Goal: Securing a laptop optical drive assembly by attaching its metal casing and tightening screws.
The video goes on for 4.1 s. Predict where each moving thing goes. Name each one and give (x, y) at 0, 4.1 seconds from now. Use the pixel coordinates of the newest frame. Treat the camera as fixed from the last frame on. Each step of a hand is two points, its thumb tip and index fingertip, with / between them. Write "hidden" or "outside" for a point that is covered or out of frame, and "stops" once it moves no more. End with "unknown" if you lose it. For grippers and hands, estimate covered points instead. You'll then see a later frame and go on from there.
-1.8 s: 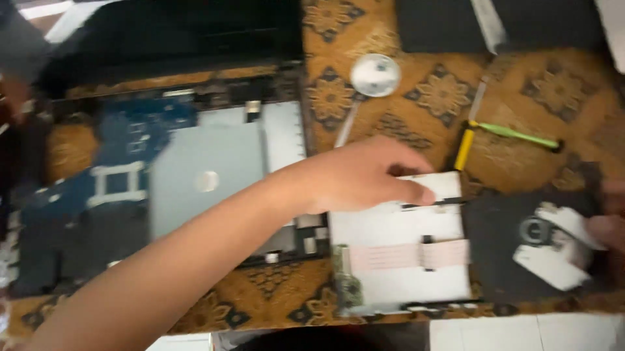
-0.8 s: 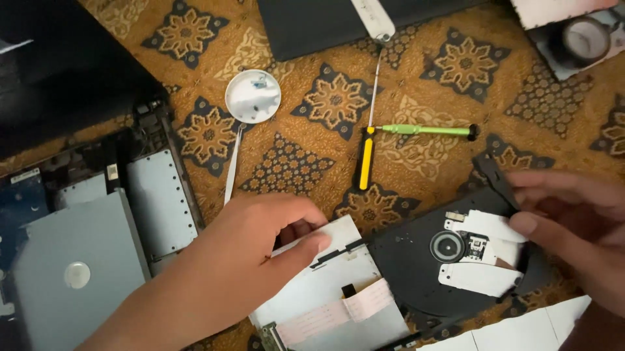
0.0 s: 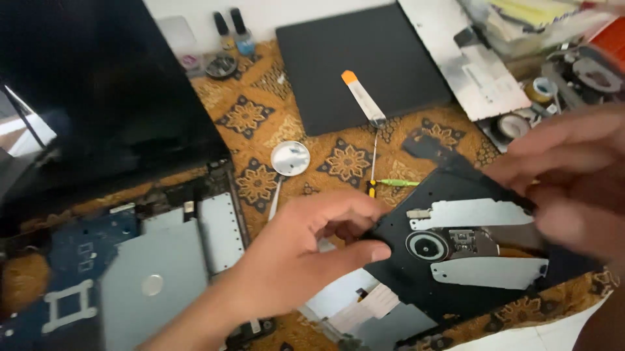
laptop optical drive with black tray and metal casing: (430, 268) (319, 271)
left hand: (387, 248)/(391, 237) (251, 326)/(243, 301)
right hand: (531, 211)/(508, 138) outside/(499, 321)

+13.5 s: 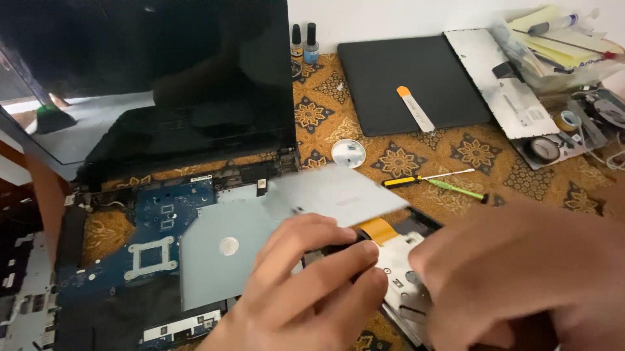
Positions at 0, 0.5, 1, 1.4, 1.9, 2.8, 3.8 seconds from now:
laptop optical drive with black tray and metal casing: (386, 239) (347, 232) (327, 224) (319, 220) (305, 221) (462, 211) (363, 215)
left hand: (389, 294)/(383, 279) (365, 296)/(355, 253) (356, 311)/(347, 282) (351, 318)/(344, 293) (376, 312)/(346, 261) (432, 239)/(432, 219) (332, 204)/(324, 193)

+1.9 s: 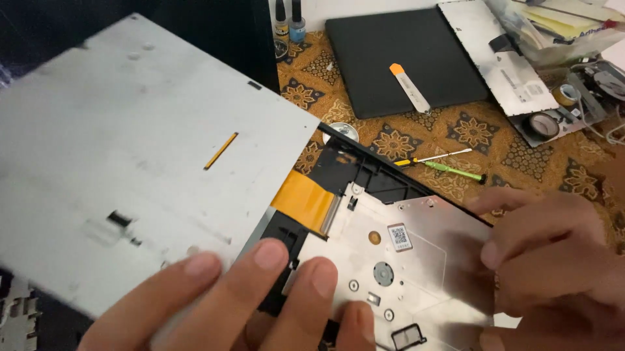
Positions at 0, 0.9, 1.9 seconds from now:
laptop optical drive with black tray and metal casing: (288, 214) (461, 198) (355, 203)
left hand: (368, 311)/(333, 258) (426, 232)/(427, 208) (321, 193)/(313, 182)
right hand: (461, 322)/(495, 297) (571, 171)/(614, 132) (362, 189)/(347, 154)

